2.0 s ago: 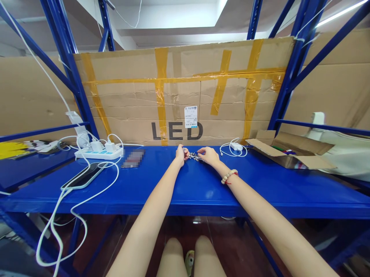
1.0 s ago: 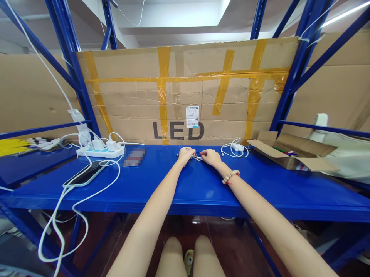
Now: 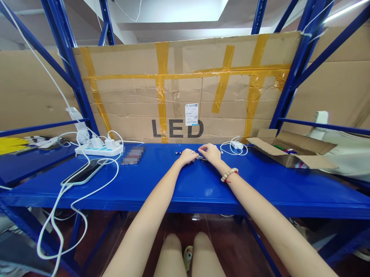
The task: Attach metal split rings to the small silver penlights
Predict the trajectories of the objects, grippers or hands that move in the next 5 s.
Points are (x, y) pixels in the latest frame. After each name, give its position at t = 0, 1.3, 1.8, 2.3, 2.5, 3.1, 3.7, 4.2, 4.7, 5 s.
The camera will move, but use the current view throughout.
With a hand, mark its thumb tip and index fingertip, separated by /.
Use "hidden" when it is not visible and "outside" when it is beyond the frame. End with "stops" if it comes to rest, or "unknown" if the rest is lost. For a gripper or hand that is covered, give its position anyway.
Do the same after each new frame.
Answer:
small silver penlight: (197, 155) (189, 149) (192, 148) (195, 146) (196, 145) (196, 144) (197, 144) (194, 146) (188, 151) (192, 151)
left hand: (198, 155)/(195, 159) (191, 150)/(192, 153) (195, 150)/(193, 152) (197, 147)/(196, 144) (197, 147)/(196, 145) (197, 146)/(199, 146) (197, 146)/(198, 144) (194, 148)/(195, 149) (188, 152)/(191, 154) (192, 153)/(195, 155)
right hand: (200, 150)/(199, 150) (191, 147)/(191, 148) (193, 147)/(193, 148) (196, 144)/(196, 145) (196, 143)/(197, 145) (197, 144)/(196, 144) (197, 144)/(196, 145) (195, 146)/(196, 148) (190, 152)/(191, 153) (193, 153)/(192, 151)

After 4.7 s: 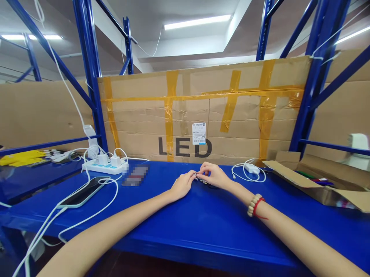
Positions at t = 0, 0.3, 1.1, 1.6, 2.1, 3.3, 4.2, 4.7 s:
small silver penlight: (195, 174) (198, 175) (199, 182) (198, 185) (197, 181) (189, 172) stops
left hand: (195, 175)/(198, 178) (199, 177)/(203, 179) (199, 184)/(200, 190) (197, 185)/(200, 190) (197, 182)/(202, 182) (193, 171)/(193, 173) (193, 169)/(194, 174) unknown
right hand: (196, 176)/(197, 177) (200, 177)/(199, 175) (201, 185)/(205, 184) (199, 186)/(205, 188) (200, 181)/(205, 184) (207, 186)/(207, 182) (204, 182)/(204, 183) (200, 179)/(199, 180)

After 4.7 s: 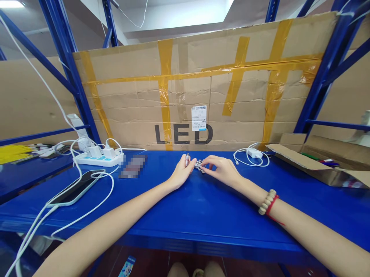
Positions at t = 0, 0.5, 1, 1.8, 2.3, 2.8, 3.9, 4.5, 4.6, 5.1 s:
small silver penlight: (190, 159) (190, 161) (193, 164) (193, 163) (194, 163) (195, 161) (197, 161) (195, 169) stops
right hand: (202, 167)/(201, 168) (202, 168)/(197, 164) (201, 174)/(199, 172) (199, 173)/(196, 170) (200, 172)/(197, 172) (202, 164)/(203, 168) (203, 162)/(197, 158) (203, 165)/(197, 164) stops

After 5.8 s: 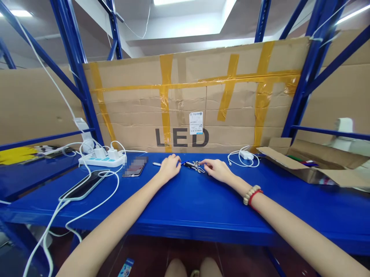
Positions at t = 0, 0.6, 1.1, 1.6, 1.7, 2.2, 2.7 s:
left hand: (179, 163)/(180, 163) (183, 168)/(187, 164) (184, 169)/(186, 165) (182, 167)/(183, 166) (183, 168)/(185, 164) (180, 167)/(183, 166) (175, 163)/(181, 157)

